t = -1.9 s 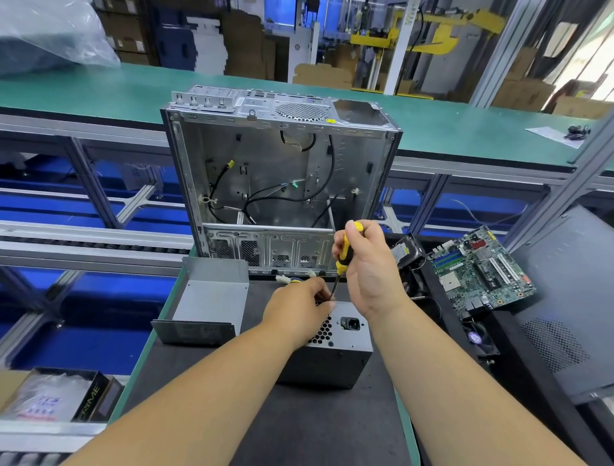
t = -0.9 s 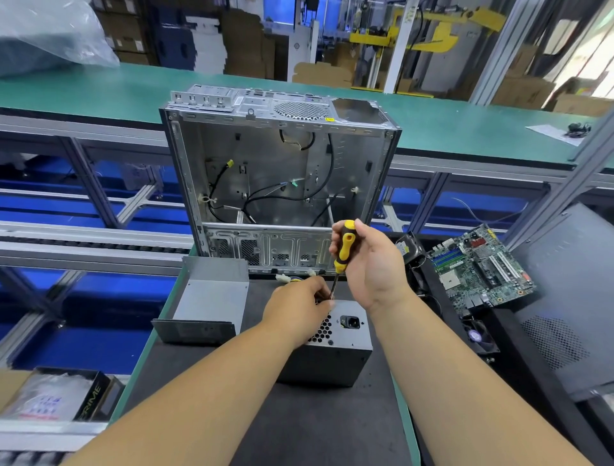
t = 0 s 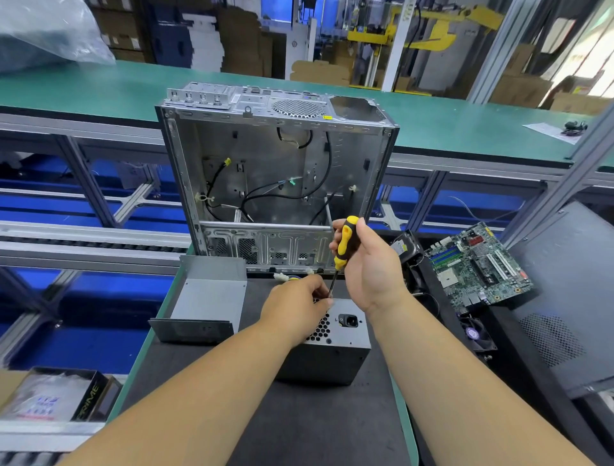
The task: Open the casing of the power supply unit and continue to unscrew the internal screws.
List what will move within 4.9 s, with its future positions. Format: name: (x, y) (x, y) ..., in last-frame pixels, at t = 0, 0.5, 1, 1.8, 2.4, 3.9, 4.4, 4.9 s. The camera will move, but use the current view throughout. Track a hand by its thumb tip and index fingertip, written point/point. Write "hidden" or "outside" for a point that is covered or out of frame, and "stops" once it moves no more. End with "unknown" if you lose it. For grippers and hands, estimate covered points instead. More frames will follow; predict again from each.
yellow and black screwdriver: (342, 253) (342, 254) (349, 258) (364, 260) (386, 251) (521, 306) (437, 287) (385, 303)
left hand: (332, 295)/(326, 295) (332, 295)/(326, 296) (333, 296)/(328, 299) (336, 294)/(331, 295) (330, 283)/(323, 289) (473, 357)/(481, 356) (379, 324)/(383, 324) (333, 352)/(332, 336)
right hand: (357, 222)/(332, 224) (347, 221)/(340, 230) (343, 247)/(350, 250) (373, 259)/(368, 228) (391, 238)/(402, 237) (529, 295)/(541, 301) (447, 274)/(456, 282) (389, 288)/(399, 290)

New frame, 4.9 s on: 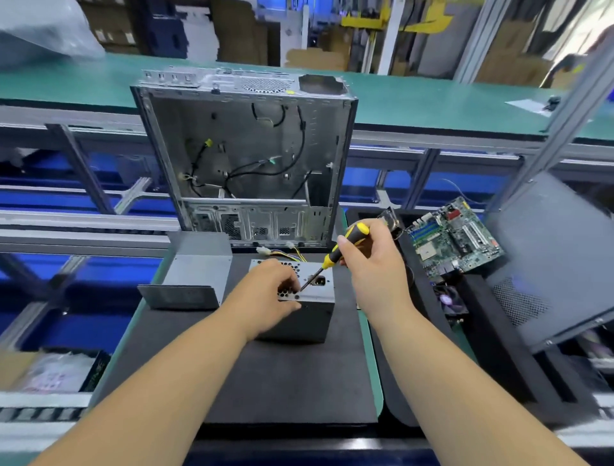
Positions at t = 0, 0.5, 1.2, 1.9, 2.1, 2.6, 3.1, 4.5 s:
yellow and black screwdriver: (337, 253) (324, 261) (294, 254) (302, 253) (305, 253) (305, 252) (298, 249) (301, 247)
right hand: (341, 239)/(348, 241) (328, 246)/(333, 247) (286, 229)/(290, 230) (302, 219)/(299, 224) (311, 219)/(309, 230) (306, 216)/(301, 227) (309, 204)/(285, 223) (306, 206)/(301, 223)

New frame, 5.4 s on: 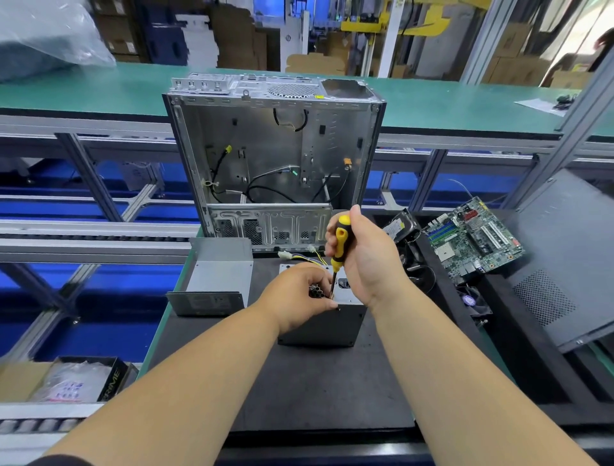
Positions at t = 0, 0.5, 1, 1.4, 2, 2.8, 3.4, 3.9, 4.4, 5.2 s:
right hand: (350, 206)/(329, 230) (341, 211)/(335, 228) (346, 206)/(336, 230) (343, 210)/(332, 230) (351, 209)/(343, 228) (342, 210)/(335, 228) (345, 211)/(343, 232) (341, 214)/(329, 229) (354, 208)/(335, 230) (354, 208)/(326, 224)

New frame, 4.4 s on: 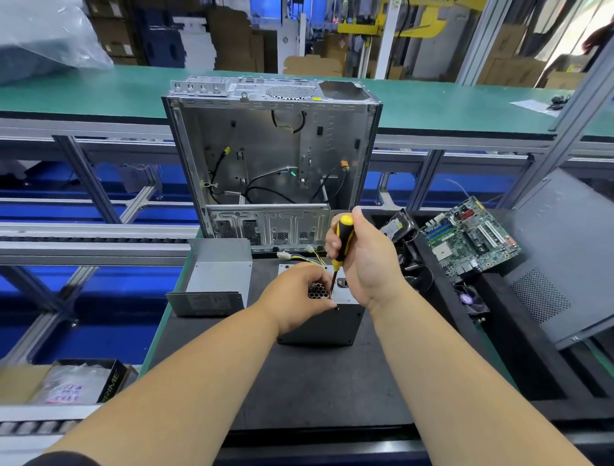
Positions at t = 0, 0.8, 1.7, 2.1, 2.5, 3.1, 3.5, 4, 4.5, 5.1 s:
yellow and black screwdriver: (341, 251) (340, 249) (342, 250) (343, 252) (336, 252) (340, 251) (348, 251) (351, 250) (353, 249) (397, 238)
left hand: (336, 304)/(329, 294) (336, 301)/(329, 298) (335, 301)/(329, 299) (336, 301)/(330, 298) (335, 301)/(330, 299) (336, 303)/(331, 299) (332, 300)/(329, 296) (333, 301)/(329, 296) (334, 298)/(326, 296) (336, 267)/(340, 269)
right hand: (352, 208)/(333, 229) (352, 208)/(324, 223) (350, 207)/(335, 225) (356, 206)/(342, 225) (346, 206)/(323, 228) (354, 209)/(333, 225) (370, 207)/(340, 228) (347, 232)/(359, 240) (354, 236)/(357, 243) (410, 217)/(412, 230)

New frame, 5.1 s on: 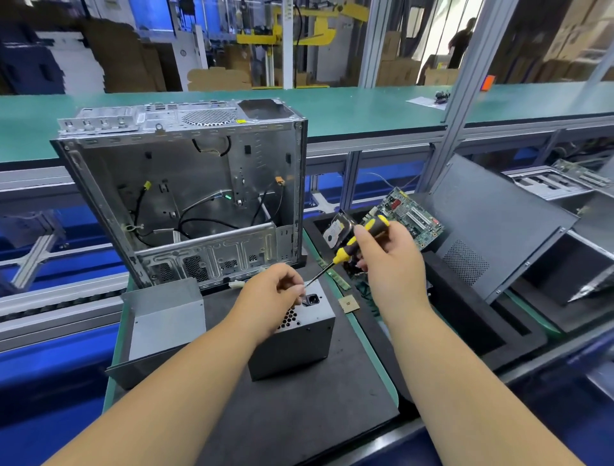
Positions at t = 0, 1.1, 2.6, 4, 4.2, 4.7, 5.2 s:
yellow and black screwdriver: (350, 249) (453, 280) (282, 263) (265, 253) (262, 253) (246, 251) (243, 251)
left hand: (296, 288)/(301, 289) (423, 318)/(427, 308) (245, 304)/(245, 296) (253, 288)/(242, 292) (252, 286)/(243, 293) stops
right hand: (358, 227)/(362, 239) (455, 278)/(458, 280) (281, 262)/(285, 258) (257, 244)/(270, 248) (254, 244)/(265, 249) (235, 251)/(231, 228) (221, 242)/(211, 231)

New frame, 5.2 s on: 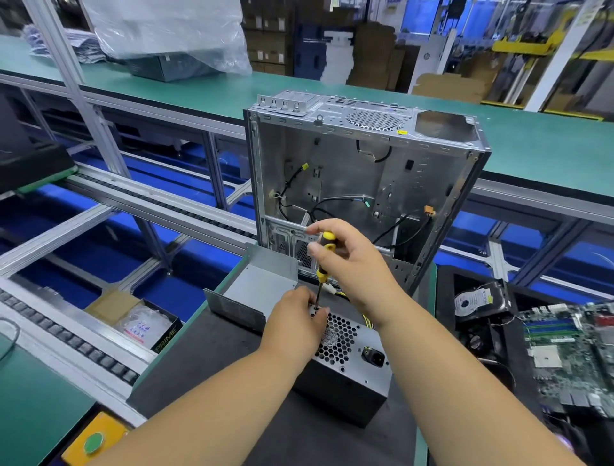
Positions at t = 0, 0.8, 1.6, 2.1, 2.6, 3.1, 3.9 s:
right hand: (311, 245)/(304, 231) (333, 228)/(316, 226) (328, 220)/(316, 233) (331, 220)/(324, 231) (326, 229)/(329, 237) (324, 229)/(307, 232) (323, 232)/(321, 236)

